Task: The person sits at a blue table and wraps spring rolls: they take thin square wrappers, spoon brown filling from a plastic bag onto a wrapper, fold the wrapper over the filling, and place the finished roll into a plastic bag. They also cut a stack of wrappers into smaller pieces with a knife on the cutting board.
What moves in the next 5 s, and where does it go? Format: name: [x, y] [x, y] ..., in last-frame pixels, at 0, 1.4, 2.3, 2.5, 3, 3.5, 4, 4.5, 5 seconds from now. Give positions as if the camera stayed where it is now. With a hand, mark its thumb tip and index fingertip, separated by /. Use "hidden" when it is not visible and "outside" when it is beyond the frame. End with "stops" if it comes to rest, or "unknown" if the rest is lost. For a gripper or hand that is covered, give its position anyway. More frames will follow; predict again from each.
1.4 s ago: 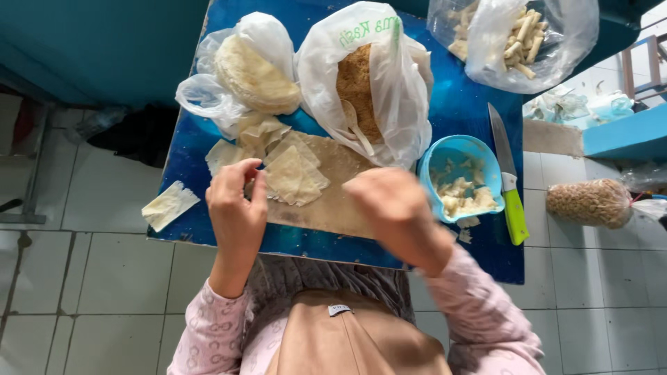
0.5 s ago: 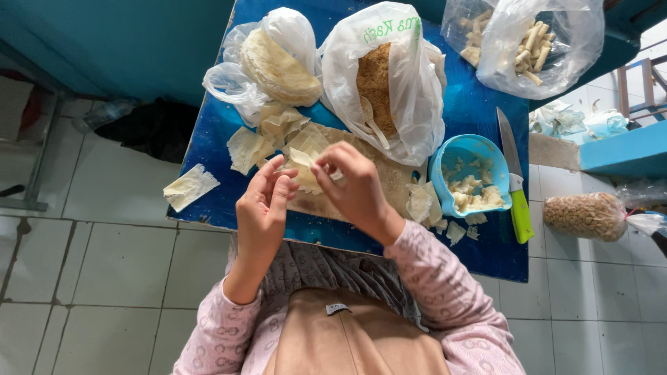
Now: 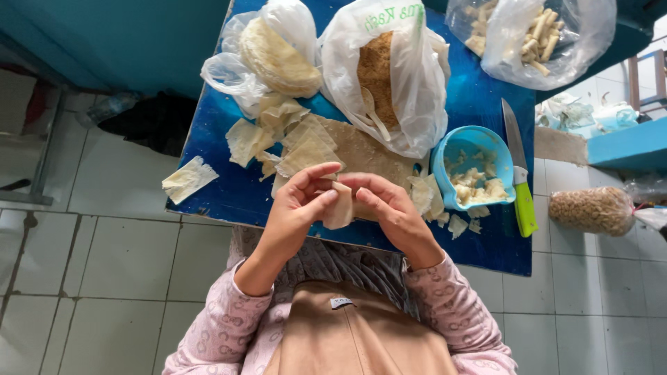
thin triangular wrapper for a spring roll: [338, 205] [381, 175] stops
ragged strip of wrapper: [189, 179] [291, 188] [347, 184] [347, 189] [352, 206] [352, 209] [355, 197] [360, 201] [361, 225]
left hand: [331, 194]/[334, 165] [281, 178]/[279, 154] [340, 198]/[343, 190] [339, 201]/[337, 193] [337, 199]/[339, 195] [339, 203]/[343, 197] [347, 212]/[349, 197] [353, 212]/[355, 204] [343, 238]/[349, 234]
right hand: [360, 194]/[349, 181] [297, 202]/[299, 186] [351, 195]/[357, 189] [357, 197]/[357, 190] [364, 197]/[366, 191] [357, 201]/[362, 191] [360, 210]/[359, 183] [366, 211]/[367, 188] [381, 210]/[380, 202]

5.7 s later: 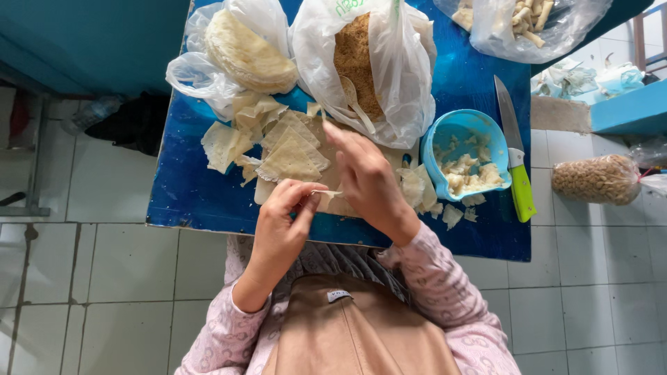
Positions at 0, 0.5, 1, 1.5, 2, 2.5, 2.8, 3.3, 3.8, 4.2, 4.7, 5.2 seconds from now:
ragged strip of wrapper: [326, 194] [357, 193] stops
small plastic spoon: [355, 104] [355, 104] [355, 104] [355, 104] [355, 104] [355, 104] [355, 104] [355, 104] [367, 81] [371, 81] [382, 161] [365, 196]
left hand: [318, 198]/[321, 189] [349, 194]/[346, 185] [346, 193]/[336, 180] [346, 184]/[339, 172] [338, 193]/[318, 184] [342, 192]/[325, 182] [341, 189]/[330, 182] [336, 189]/[322, 187] [343, 191]/[338, 191] [339, 196]/[337, 185] [338, 198]/[330, 193] [337, 195]/[332, 191]
right hand: [337, 162]/[328, 132] [365, 194]/[370, 187] [435, 206]/[445, 194] [417, 200]/[425, 192] [373, 193]/[345, 169] [371, 186]/[344, 158] [451, 204]/[430, 167] [442, 203]/[441, 188] [378, 84]/[380, 83] [398, 80]/[393, 78] [420, 167]/[413, 162] [385, 231]/[381, 221]

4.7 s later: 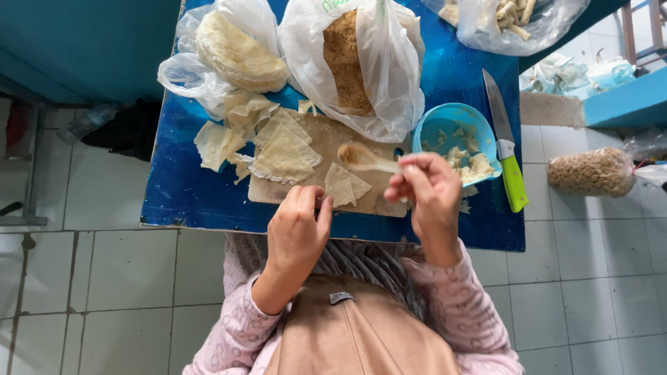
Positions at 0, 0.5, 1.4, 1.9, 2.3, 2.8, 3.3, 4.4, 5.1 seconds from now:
thin triangular wrapper for a spring roll: [346, 185] [346, 185] [342, 186] [340, 188] [338, 185] [339, 181] [337, 180] [334, 176] [331, 175]
small plastic spoon: [371, 160] [355, 195] [341, 123] stops
left hand: [329, 198]/[321, 194] [328, 195]/[323, 191] [339, 195]/[334, 196] [336, 199]/[336, 189] [333, 218]/[335, 198] [338, 195]/[332, 191] [336, 195]/[330, 192] [331, 193]/[328, 185] [332, 184]/[329, 165]
right hand: [409, 165]/[403, 161] [377, 229]/[372, 219] [362, 188]/[367, 185] [350, 195]/[354, 184] [366, 213]/[351, 195] [351, 196]/[351, 190] [349, 199]/[347, 191] [346, 193]/[341, 183] [340, 184]/[334, 172]

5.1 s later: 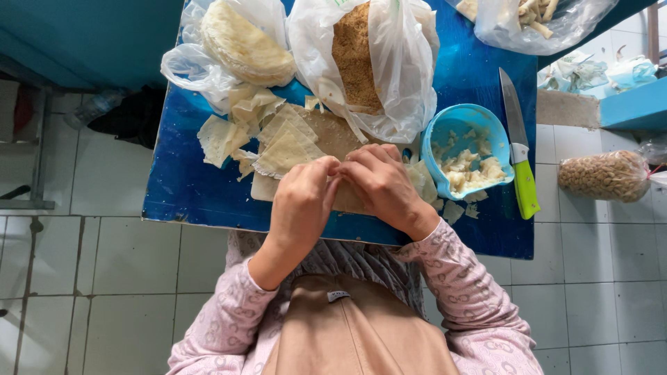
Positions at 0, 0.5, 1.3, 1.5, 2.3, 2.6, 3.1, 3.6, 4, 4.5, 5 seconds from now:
thin triangular wrapper for a spring roll: [338, 172] [336, 157] [512, 122] outside hidden hidden hidden hidden hidden hidden hidden
left hand: [338, 179]/[336, 159] [326, 181]/[333, 156] [278, 155]/[274, 130] [268, 150]/[268, 134] [272, 139]/[272, 127] [255, 151]/[247, 132] [263, 131]/[248, 123] [281, 115]/[267, 104] [279, 141]/[277, 127] [288, 148]/[283, 137] [287, 152]/[283, 145]
right hand: [347, 179]/[341, 166] [351, 174]/[344, 159] [508, 126]/[527, 121] outside [376, 180]/[372, 159] [443, 197]/[452, 177] [440, 180]/[454, 173] [326, 114]/[329, 87] [330, 130]/[293, 111] [338, 126]/[292, 99] [438, 169]/[439, 146]

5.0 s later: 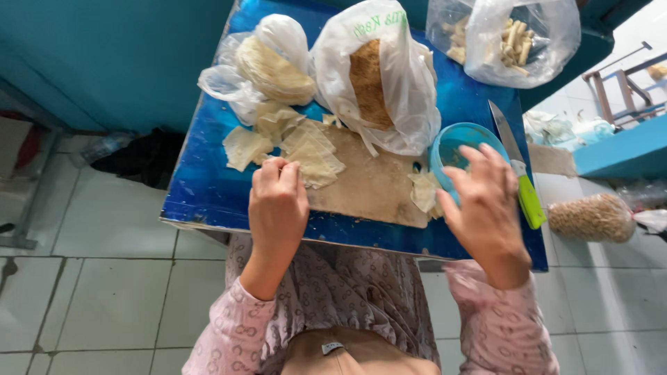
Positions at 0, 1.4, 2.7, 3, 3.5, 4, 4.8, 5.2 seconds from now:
left hand: [299, 173]/[295, 167] [300, 178]/[295, 167] [299, 164]/[297, 147] [299, 164]/[296, 147] [299, 161]/[296, 145] [300, 163]/[297, 146] [290, 160]/[291, 142] [289, 149]/[280, 127]
right hand: [439, 191]/[439, 170] [472, 214]/[474, 202] [358, 141]/[323, 116] [353, 140]/[324, 117] [355, 142]/[326, 119] [348, 140]/[319, 121] [478, 235]/[470, 197] [359, 195]/[342, 175]

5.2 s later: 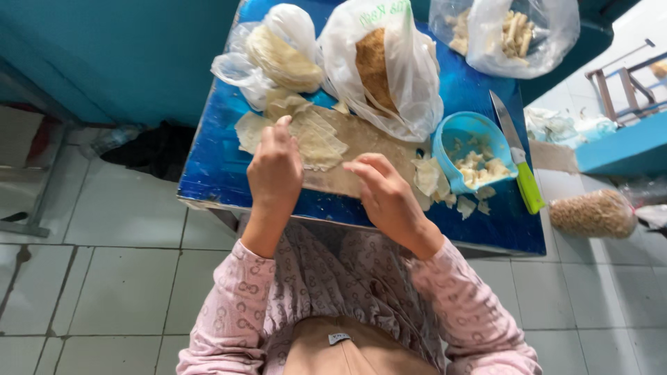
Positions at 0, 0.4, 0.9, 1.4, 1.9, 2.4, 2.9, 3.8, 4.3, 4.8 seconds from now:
small plastic spoon: hidden hidden hidden [371, 115] [367, 117] [364, 117] [377, 106] [369, 96] [374, 93] [373, 154]
pale fan-shaped wrapper: [319, 143] [314, 151] [345, 183] [345, 183] [347, 191] [341, 185] stops
left hand: [296, 139]/[287, 117] [295, 138]/[288, 139] [289, 150]/[285, 149] [334, 185]/[325, 184] [329, 190]/[323, 176] [323, 187]/[316, 168] [321, 189]/[315, 174] [323, 188]/[318, 186] [320, 187]/[316, 184] [321, 193]/[316, 190]
right hand: [363, 183]/[348, 163] [333, 173]/[312, 150] [389, 170]/[382, 156] [381, 126]/[386, 128] [380, 135]/[386, 138] [378, 129]/[384, 132] [388, 105]/[393, 103] [391, 90]/[383, 91] [401, 88]/[394, 87] [412, 155]/[402, 152]

